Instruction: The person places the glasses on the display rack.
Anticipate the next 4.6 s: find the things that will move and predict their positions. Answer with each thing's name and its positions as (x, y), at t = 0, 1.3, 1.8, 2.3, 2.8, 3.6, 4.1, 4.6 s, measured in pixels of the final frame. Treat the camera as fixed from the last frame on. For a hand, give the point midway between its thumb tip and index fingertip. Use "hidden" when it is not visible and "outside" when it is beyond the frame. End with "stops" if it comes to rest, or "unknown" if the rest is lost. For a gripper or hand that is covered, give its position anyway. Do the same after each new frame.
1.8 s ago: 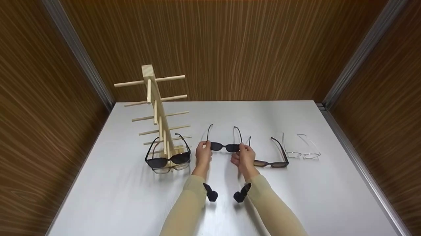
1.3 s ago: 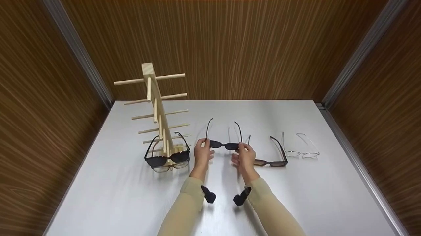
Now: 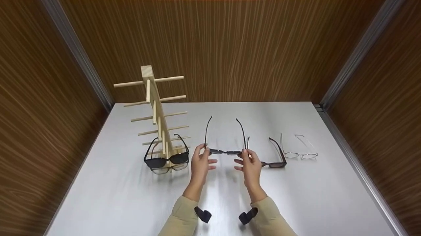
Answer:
black sunglasses: (225, 152) (215, 159) (205, 164) (193, 166) (177, 163) (167, 157) (164, 151) (164, 151)
left hand: (211, 144) (198, 154) (187, 160) (173, 165) (157, 161) (146, 151) (144, 147) (145, 146)
right hand: (247, 149) (240, 152) (231, 153) (217, 154) (203, 150) (191, 144) (188, 140) (188, 140)

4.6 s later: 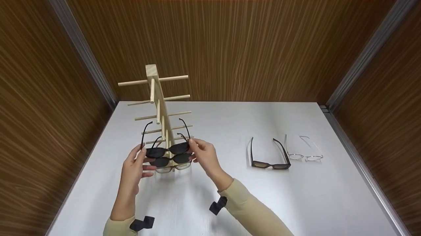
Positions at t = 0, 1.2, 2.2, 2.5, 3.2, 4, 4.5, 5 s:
left hand: (148, 145) (142, 153) (161, 174) (168, 178) (185, 180) (204, 179) (217, 177) (229, 175)
right hand: (192, 140) (200, 142) (213, 160) (217, 164) (229, 170) (245, 173) (259, 174) (272, 176)

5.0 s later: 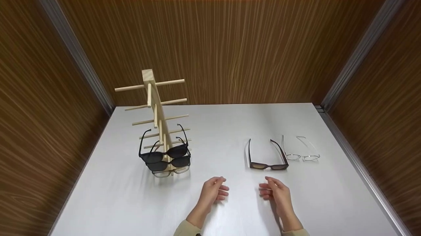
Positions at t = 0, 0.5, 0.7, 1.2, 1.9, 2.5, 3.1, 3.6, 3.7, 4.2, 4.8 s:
brown rectangular sunglasses: (268, 167) (268, 167) (268, 167) (268, 167) (268, 167) (269, 166) (268, 166) (265, 166) (264, 166) (260, 168) (255, 168)
left hand: (227, 177) (238, 175) (242, 174) (248, 168) (250, 160) (252, 161) (254, 160) (251, 160) (251, 160) (246, 159) (241, 159)
right hand: (270, 177) (284, 174) (288, 172) (295, 168) (293, 163) (289, 162) (288, 162) (286, 162) (285, 162) (282, 164) (278, 164)

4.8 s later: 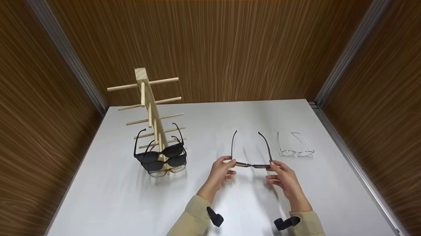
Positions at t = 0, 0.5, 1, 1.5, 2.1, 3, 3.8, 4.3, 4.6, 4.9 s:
brown rectangular sunglasses: (251, 165) (249, 167) (244, 166) (239, 165) (231, 164) (214, 162) (192, 162) (178, 160) (170, 158) (163, 151)
left hand: (237, 157) (234, 158) (228, 156) (222, 157) (212, 157) (193, 158) (169, 158) (153, 157) (148, 153) (142, 148)
right hand: (274, 160) (271, 161) (266, 160) (263, 158) (256, 156) (239, 152) (218, 149) (204, 146) (199, 142) (193, 137)

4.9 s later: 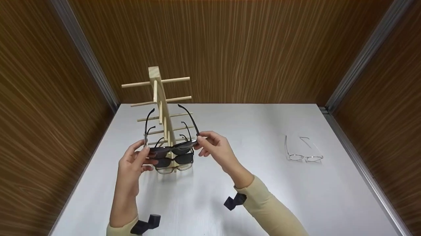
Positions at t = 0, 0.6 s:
brown rectangular sunglasses: (172, 148) (166, 140)
left hand: (152, 143) (145, 135)
right hand: (201, 136) (192, 129)

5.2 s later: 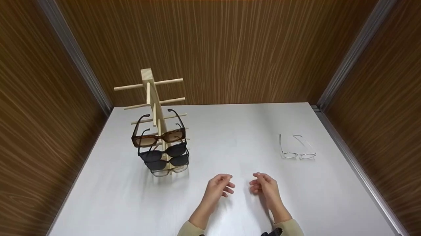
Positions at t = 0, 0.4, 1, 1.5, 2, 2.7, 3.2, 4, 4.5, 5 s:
left hand: (234, 175) (243, 175) (258, 174) (272, 172) (279, 169) (287, 161) (283, 157) (285, 153) (284, 149) (285, 149)
right hand: (258, 173) (269, 172) (286, 168) (301, 167) (315, 165) (323, 159) (321, 154) (315, 153) stops

